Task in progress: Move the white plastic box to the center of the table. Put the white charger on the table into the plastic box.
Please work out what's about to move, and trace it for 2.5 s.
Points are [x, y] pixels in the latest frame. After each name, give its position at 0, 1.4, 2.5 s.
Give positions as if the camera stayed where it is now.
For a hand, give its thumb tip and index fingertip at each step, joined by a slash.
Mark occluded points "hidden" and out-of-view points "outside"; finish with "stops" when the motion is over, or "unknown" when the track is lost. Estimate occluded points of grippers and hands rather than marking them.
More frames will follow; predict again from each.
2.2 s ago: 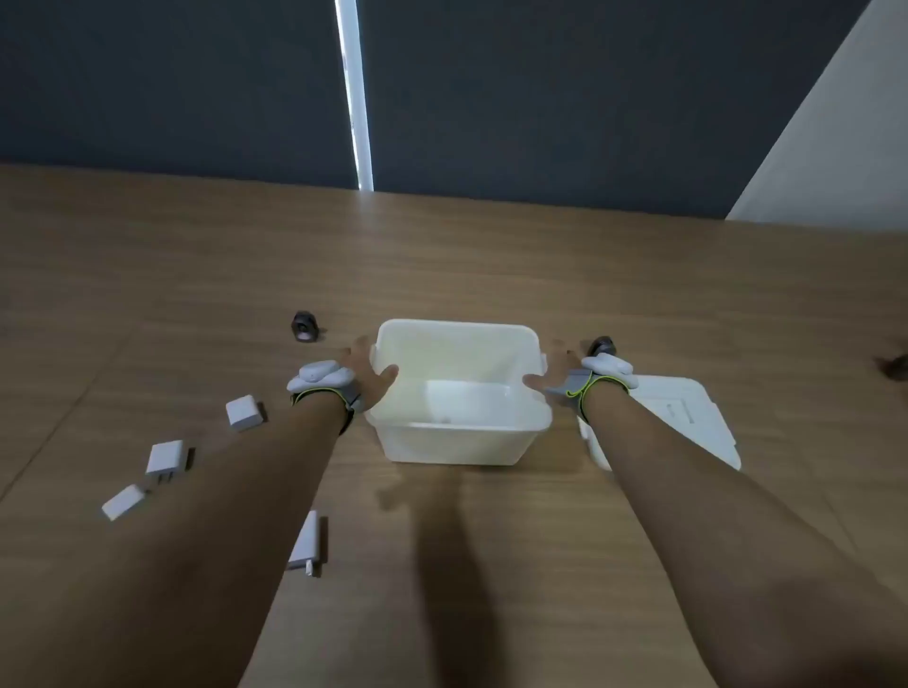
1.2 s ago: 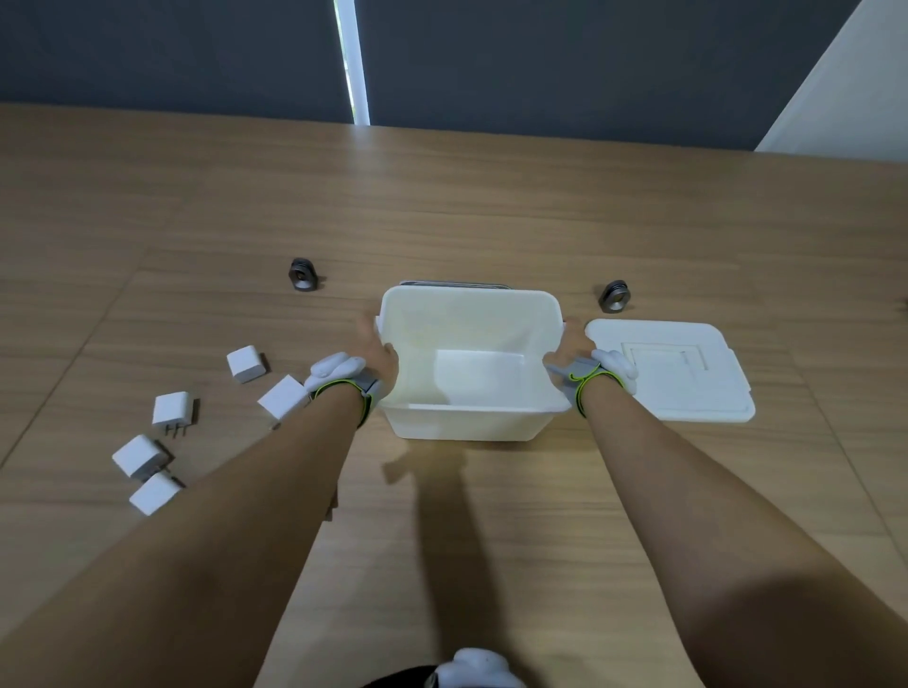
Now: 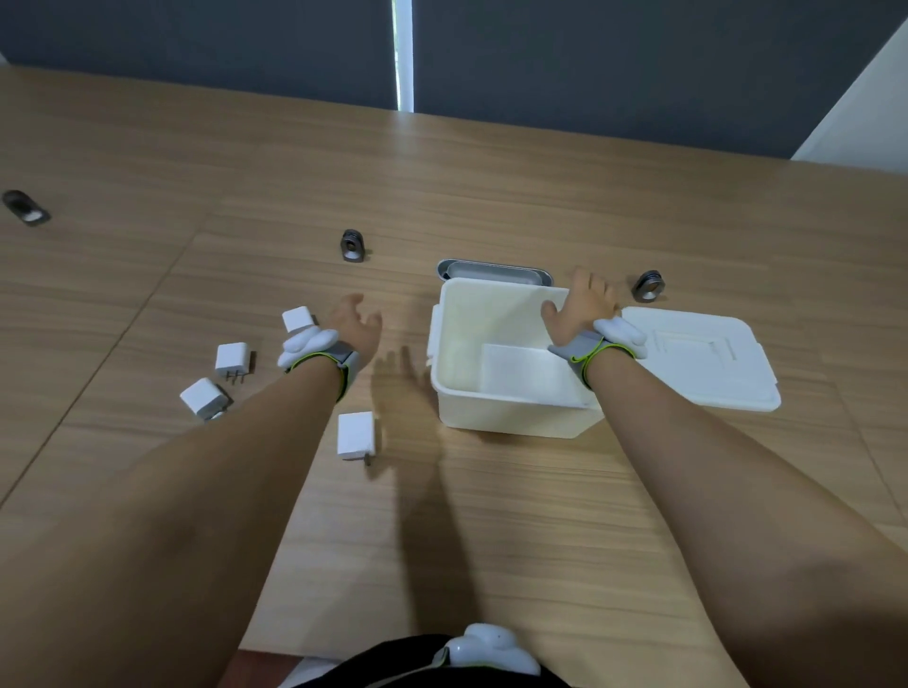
large white charger: hidden [347, 363] [302, 285]
large white charger: [356, 434] [365, 413] [368, 284]
left hand: [373, 310]/[354, 294] [334, 379]/[346, 341] [314, 307]/[292, 268]
right hand: [549, 303]/[573, 283] [353, 432]/[375, 401] [349, 288]/[392, 282]

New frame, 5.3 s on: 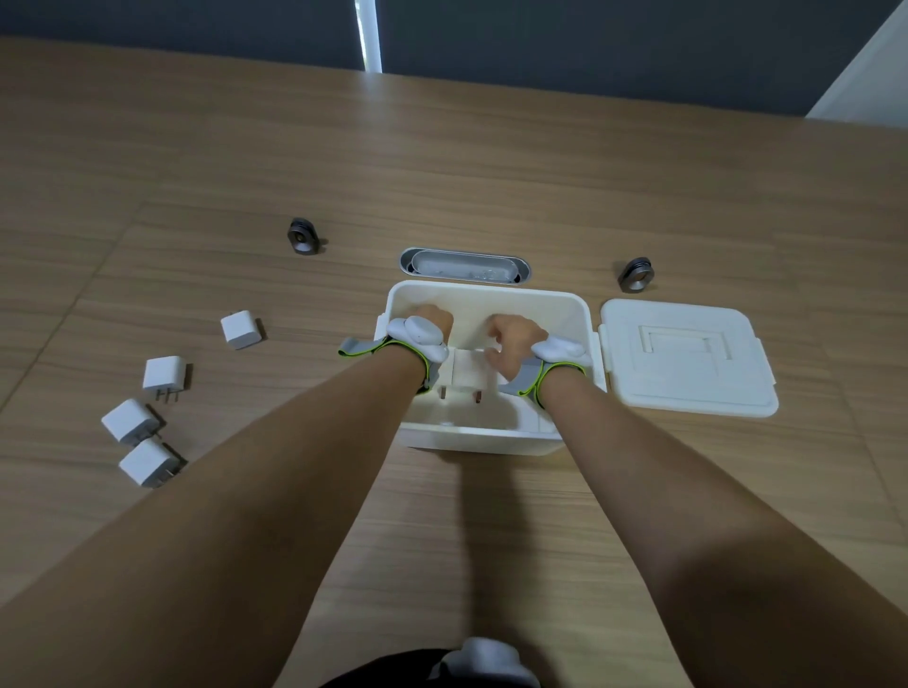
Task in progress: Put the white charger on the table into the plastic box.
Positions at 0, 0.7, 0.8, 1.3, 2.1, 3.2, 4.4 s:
small white charger: [241, 329] [241, 329] [241, 329] [241, 329] [252, 331] [305, 256] [506, 372]
small white charger: [165, 374] [165, 374] [165, 374] [167, 373] [186, 353] [232, 301] [345, 328]
left hand: [431, 333]/[436, 342] [261, 316]/[258, 293] [226, 328]/[220, 305] [148, 385]/[144, 338] [190, 357]/[170, 339] [234, 319]/[220, 281] [346, 346]/[334, 312]
right hand: [491, 357]/[491, 339] [368, 261]/[368, 250] [331, 263]/[331, 249] [245, 332]/[249, 304] [256, 337]/[250, 315] [296, 278]/[324, 256] [496, 358]/[519, 372]

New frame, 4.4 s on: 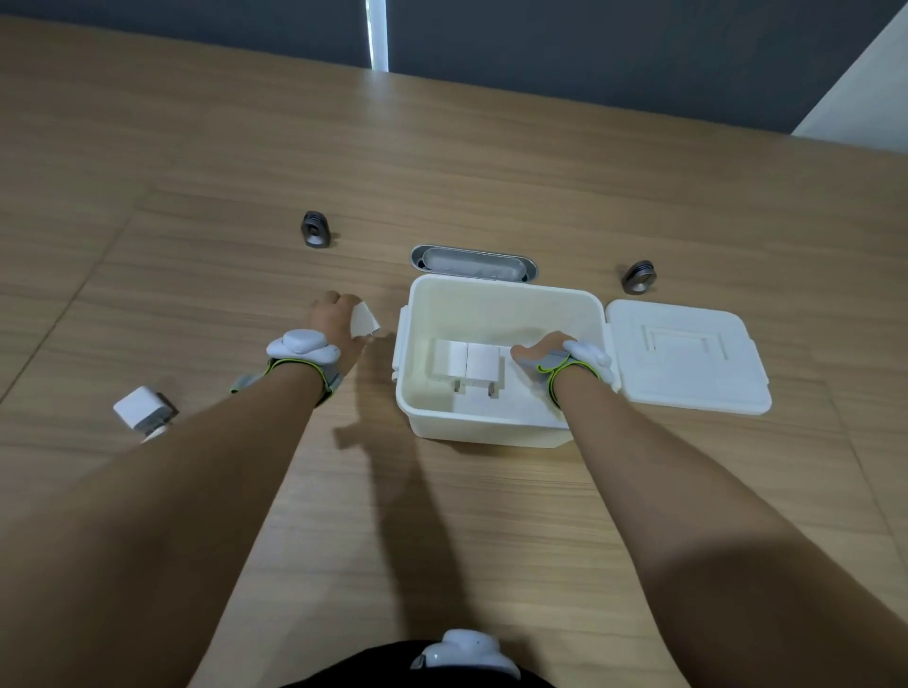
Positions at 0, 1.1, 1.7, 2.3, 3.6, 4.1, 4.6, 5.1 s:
small white charger: [363, 319] [372, 307] [463, 246] [551, 360] [542, 366] stops
white cube charger: [156, 433] [156, 433] [156, 433] [156, 433] [156, 433] [132, 436] [108, 440] [82, 444]
left hand: [364, 338]/[352, 304] [371, 323]/[363, 288] [460, 271]/[454, 226] [551, 375]/[554, 346] [514, 326]/[519, 309] [357, 285]/[359, 266] [200, 431]/[142, 415] [103, 451]/[64, 451]
right hand: [510, 352]/[533, 366] [532, 352]/[541, 344] [587, 303]/[601, 297] [582, 314]/[596, 316] [584, 303]/[593, 309] [495, 274]/[503, 258] [292, 297]/[296, 274] [193, 362]/[196, 339]

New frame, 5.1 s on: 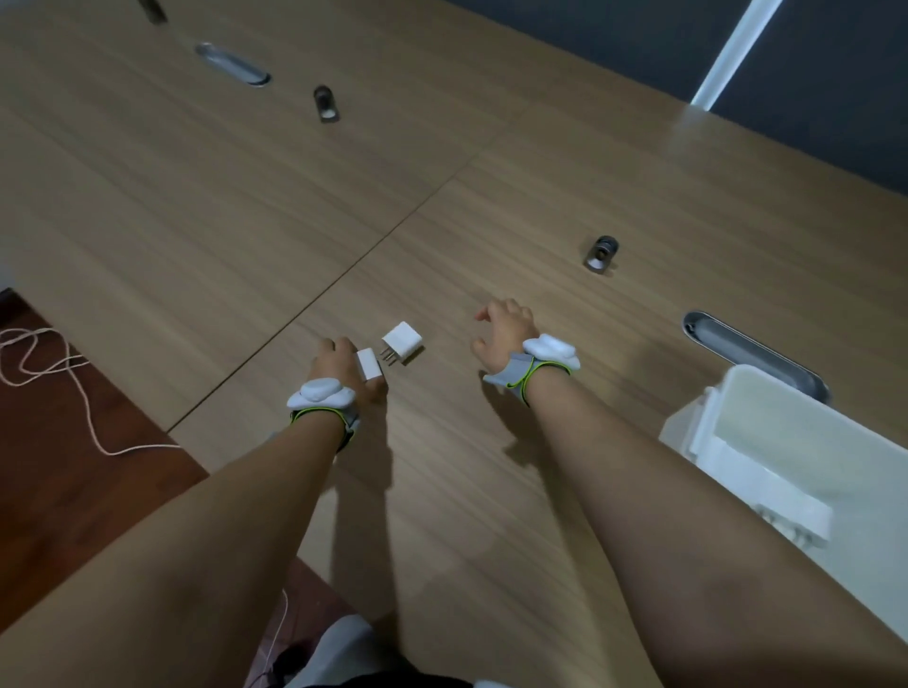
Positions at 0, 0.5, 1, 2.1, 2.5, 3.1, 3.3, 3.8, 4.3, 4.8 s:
white cube charger: [403, 340] [394, 344] [444, 338] [815, 461] [741, 508] [694, 496] [694, 493] [696, 502] stops
white cube charger: [369, 365] [331, 338] [359, 333] [637, 379] [631, 386] [618, 379] [616, 380] [614, 381] [681, 322] [807, 445]
left hand: [381, 378]/[353, 362] [344, 358]/[316, 337] [367, 349]/[343, 326] [644, 403]/[627, 367] [640, 413]/[624, 377] [627, 404]/[613, 376] [625, 403]/[612, 374] [627, 405]/[613, 375] [711, 347]/[682, 310] [848, 488]/[830, 435]
right hand: [477, 339]/[480, 317] [401, 354]/[385, 324] [441, 344]/[437, 331] [787, 472]/[807, 447] [728, 527]/[731, 503] [677, 509]/[672, 465] [672, 506]/[668, 463] [678, 499]/[665, 465] [873, 408]/[869, 411] [906, 457]/[897, 454]

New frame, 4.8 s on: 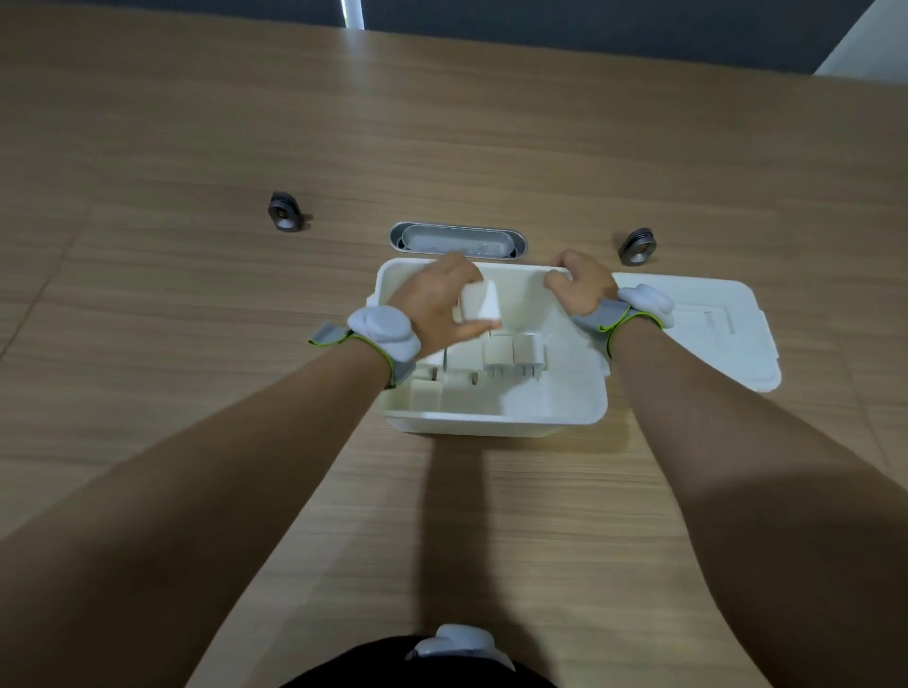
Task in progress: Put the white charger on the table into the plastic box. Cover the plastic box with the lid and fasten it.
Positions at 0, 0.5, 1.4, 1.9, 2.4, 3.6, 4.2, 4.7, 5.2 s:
white plastic box: [490, 348] [490, 348] [490, 348] [490, 348] [469, 366] [459, 384] stops
white plastic lid: [695, 331] [695, 331] [695, 331] [695, 331] [695, 331] [695, 331] [684, 304] [674, 282] [581, 273]
white cube charger: [481, 301] [471, 388] [466, 395] [448, 413] stops
left hand: [494, 323]/[473, 286] [478, 409]/[465, 373] [445, 378]/[461, 373] [455, 299]/[452, 296] [370, 284]/[363, 307] [625, 249]/[604, 269] unknown
right hand: [547, 271]/[551, 270] [552, 282]/[555, 276] [550, 283]/[555, 272] [557, 278]/[563, 272] [562, 288]/[556, 303] [787, 290]/[775, 310] unknown

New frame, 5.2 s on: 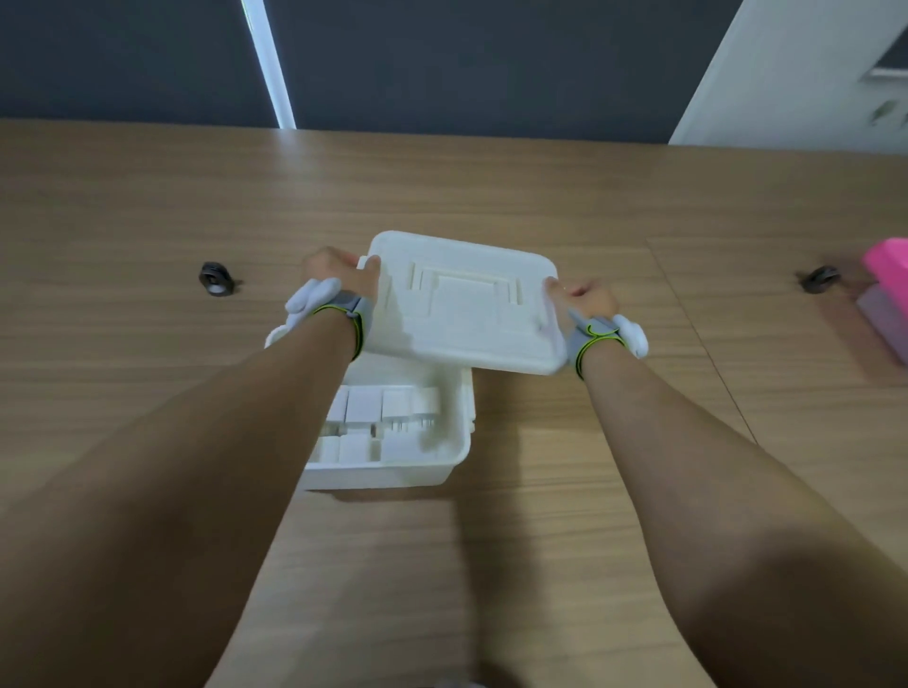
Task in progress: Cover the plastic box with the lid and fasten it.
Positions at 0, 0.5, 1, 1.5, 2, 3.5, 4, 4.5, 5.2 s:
white plastic lid: [463, 302] [370, 374] [367, 385] [368, 390] [369, 377] [362, 370] [361, 370] [366, 368] [368, 367]
left hand: [374, 251]/[366, 281] [269, 337]/[270, 354] [263, 351]/[247, 357] [262, 364]/[250, 374] [268, 347]/[256, 375] [407, 368]/[397, 323] [408, 370]/[398, 325] [346, 338]/[338, 306] [258, 360]/[275, 382]
right hand: [548, 279]/[562, 295] [459, 337]/[482, 352] [453, 350]/[474, 363] [455, 355]/[473, 367] [448, 338]/[466, 390] [448, 350]/[461, 363] [449, 353]/[472, 348] [444, 336]/[470, 323] [336, 376]/[355, 323]

